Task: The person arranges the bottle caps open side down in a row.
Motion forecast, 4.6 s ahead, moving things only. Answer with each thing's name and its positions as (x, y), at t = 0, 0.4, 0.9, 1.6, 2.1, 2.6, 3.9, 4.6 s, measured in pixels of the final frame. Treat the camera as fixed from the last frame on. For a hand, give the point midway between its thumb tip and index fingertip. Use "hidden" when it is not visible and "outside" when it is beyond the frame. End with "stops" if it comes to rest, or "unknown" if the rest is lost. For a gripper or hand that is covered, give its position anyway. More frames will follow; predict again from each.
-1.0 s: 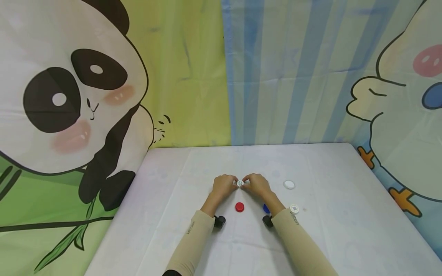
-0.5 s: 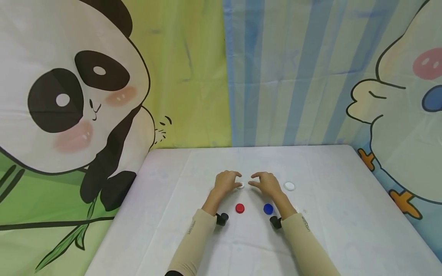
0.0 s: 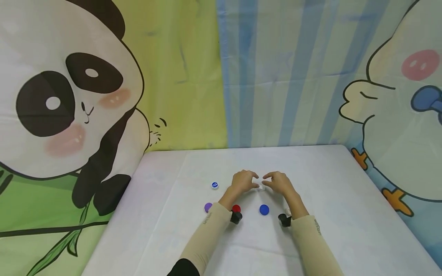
small plain white bottle cap: (261, 186) (261, 185) (262, 182) (260, 179) (251, 198) (252, 203) (250, 206) (249, 206)
left hand: (257, 183) (258, 187) (259, 182) (255, 180) (247, 200) (246, 204) (245, 209) (244, 209)
right hand: (262, 181) (262, 186) (263, 182) (262, 181) (254, 201) (254, 206) stops

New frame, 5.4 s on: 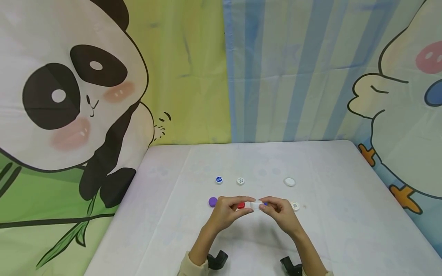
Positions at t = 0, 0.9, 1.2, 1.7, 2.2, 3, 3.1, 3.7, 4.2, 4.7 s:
small plain white bottle cap: (256, 203) (257, 200) (262, 193) (270, 177) (268, 179) (268, 181) (268, 181) hidden hidden hidden
left hand: (251, 207) (253, 204) (258, 195) (267, 178) (265, 181) (264, 183) (264, 183) (272, 177) (285, 181) (285, 185)
right hand: (258, 206) (259, 204) (264, 197) (271, 179) (270, 182) (269, 184) (270, 184) (281, 178) (293, 181) (293, 183)

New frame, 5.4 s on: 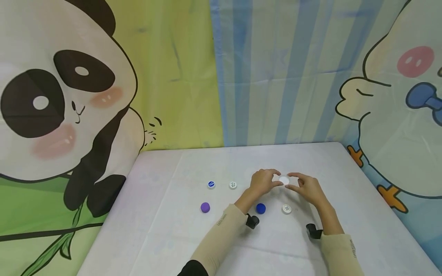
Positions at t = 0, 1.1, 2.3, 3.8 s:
large plain white bottle cap: (284, 180) (262, 196) (253, 205) (248, 200)
left hand: (281, 180) (257, 198) (246, 205) (242, 205)
right hand: (286, 182) (266, 199) (256, 208) (254, 204)

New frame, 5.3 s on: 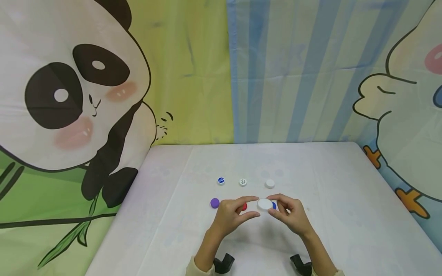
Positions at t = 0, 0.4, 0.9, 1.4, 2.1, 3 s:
large plain white bottle cap: (265, 205) (263, 205) (266, 204) (276, 193) (292, 182) (295, 187)
left hand: (256, 209) (257, 208) (260, 207) (271, 196) (288, 183) (290, 190)
right hand: (267, 208) (266, 208) (268, 208) (279, 197) (295, 184) (297, 188)

